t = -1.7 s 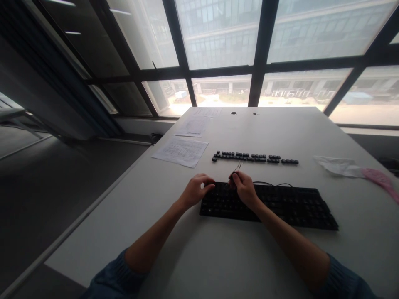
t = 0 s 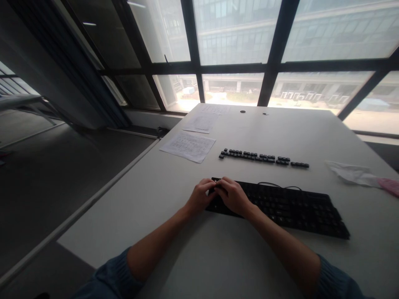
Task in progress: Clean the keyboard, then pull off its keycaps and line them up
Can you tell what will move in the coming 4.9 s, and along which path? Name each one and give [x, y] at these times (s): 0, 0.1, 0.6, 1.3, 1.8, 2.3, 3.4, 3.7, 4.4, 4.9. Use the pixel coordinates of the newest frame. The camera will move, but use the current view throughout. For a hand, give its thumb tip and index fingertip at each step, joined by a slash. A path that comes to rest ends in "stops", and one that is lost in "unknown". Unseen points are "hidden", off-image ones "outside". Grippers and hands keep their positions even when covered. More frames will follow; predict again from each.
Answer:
wire keycap puller: [218, 184] [219, 184] [222, 180] [224, 180] [234, 173] [229, 177] [233, 172] stops
black keycap: hidden hidden hidden hidden hidden hidden [222, 188] [221, 185] [225, 156] [226, 156]
left hand: [219, 190]/[220, 189] [219, 190]/[220, 189] [221, 192]/[221, 189] [221, 192]/[221, 188] [221, 191]/[221, 190] [222, 192]/[221, 186] [221, 190]/[224, 185] [220, 187]/[220, 183] [227, 159]/[227, 156] [226, 158]/[227, 156]
right hand: [218, 188]/[215, 190] [218, 187]/[216, 190] [220, 184]/[218, 187] [221, 184]/[220, 189] [227, 179]/[226, 183] [225, 182]/[223, 185] [227, 175]/[227, 182] stops

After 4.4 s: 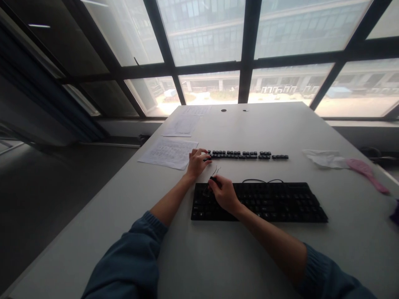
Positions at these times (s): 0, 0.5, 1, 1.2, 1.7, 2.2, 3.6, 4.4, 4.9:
wire keycap puller: [214, 174] [214, 175] [214, 175] [214, 176] [214, 176] [213, 176] [209, 184] [211, 185] [216, 181]
left hand: [210, 162]/[211, 159] [210, 161]/[210, 159] [205, 160]/[205, 154] [205, 160]/[205, 153] [204, 160]/[203, 152] [204, 160]/[203, 152] [201, 184]/[203, 179] [211, 200]/[210, 198] [211, 196]/[212, 193]
right hand: [209, 181]/[210, 187] [209, 182]/[210, 188] [209, 182]/[210, 188] [209, 183]/[210, 188] [208, 183]/[210, 188] [208, 183]/[209, 188] [209, 188]/[209, 194] [209, 191]/[208, 196] [212, 186]/[212, 192]

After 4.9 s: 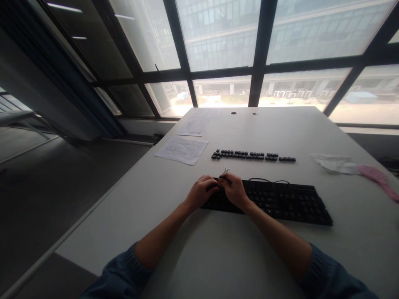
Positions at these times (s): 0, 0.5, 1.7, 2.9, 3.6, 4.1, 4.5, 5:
black keycap: hidden [221, 182] [222, 158] stops
left hand: [218, 188]/[219, 186] [219, 188]/[220, 185] [223, 160]/[222, 157] [215, 157]/[214, 156] [216, 182]/[220, 182] [224, 191]/[222, 189] [224, 190]/[222, 187] [223, 188]/[223, 184]

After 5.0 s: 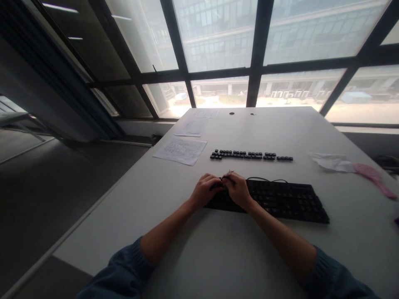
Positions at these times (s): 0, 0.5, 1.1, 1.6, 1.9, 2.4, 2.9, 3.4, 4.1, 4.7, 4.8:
wire keycap puller: [226, 175] [230, 170] [228, 171] [229, 170] [229, 170] [230, 170] [236, 170] [225, 175] [229, 175] [234, 171] [235, 170]
black keycap: hidden [223, 183] [217, 160] [224, 157] stops
left hand: [222, 188]/[222, 184] [223, 190]/[224, 185] [219, 164]/[218, 160] [225, 160]/[225, 157] [224, 160]/[224, 157] [222, 158]/[221, 154] [216, 172]/[218, 173] [219, 181]/[221, 182] [225, 190]/[226, 188] [226, 189]/[227, 183] [227, 190]/[228, 185]
right hand: [224, 179]/[222, 183] [226, 175]/[226, 182] [225, 175]/[225, 181] [225, 175]/[225, 181] [225, 176]/[225, 180] [225, 175]/[225, 180] [231, 173]/[229, 176] [224, 181]/[225, 186] [227, 181]/[227, 186] [229, 177]/[230, 183] [231, 175]/[231, 181]

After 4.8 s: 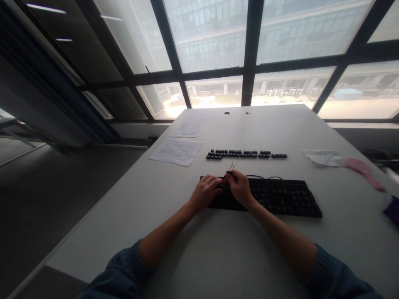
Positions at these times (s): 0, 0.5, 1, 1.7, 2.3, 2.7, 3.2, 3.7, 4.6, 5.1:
wire keycap puller: [230, 169] [230, 168] [230, 168] [230, 168] [230, 168] [229, 168] [236, 166] [227, 173] [228, 178] [232, 175]
black keycap: [223, 182] [221, 160] [223, 156] stops
left hand: [223, 189]/[224, 184] [222, 162]/[221, 160] [224, 159]/[224, 157] [223, 160]/[224, 157] [223, 160]/[223, 157] [222, 159]/[223, 156] [216, 161]/[219, 161] [219, 179]/[222, 179] [226, 190]/[227, 187] [226, 186]/[228, 183]

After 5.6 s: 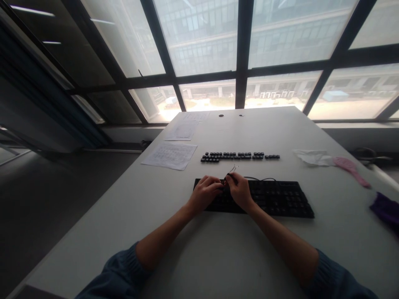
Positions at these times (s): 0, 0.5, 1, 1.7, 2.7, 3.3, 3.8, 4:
wire keycap puller: [231, 172] [231, 171] [230, 171] [233, 171] [225, 180] [227, 181] [231, 177] [231, 176]
black keycap: [223, 184] [222, 158] stops
left hand: [221, 189]/[223, 187] [223, 161]/[223, 159] [222, 161]/[222, 159] [215, 164]/[217, 163] [220, 191]/[224, 188] [225, 193]/[225, 191] [225, 190]/[227, 187] [224, 191]/[227, 185]
right hand: [227, 177]/[226, 182] [227, 176]/[226, 181] [226, 177]/[225, 182] [229, 174]/[227, 178] [224, 185]/[223, 189] [225, 185]/[223, 187] [229, 181]/[227, 185] [230, 180]/[229, 186]

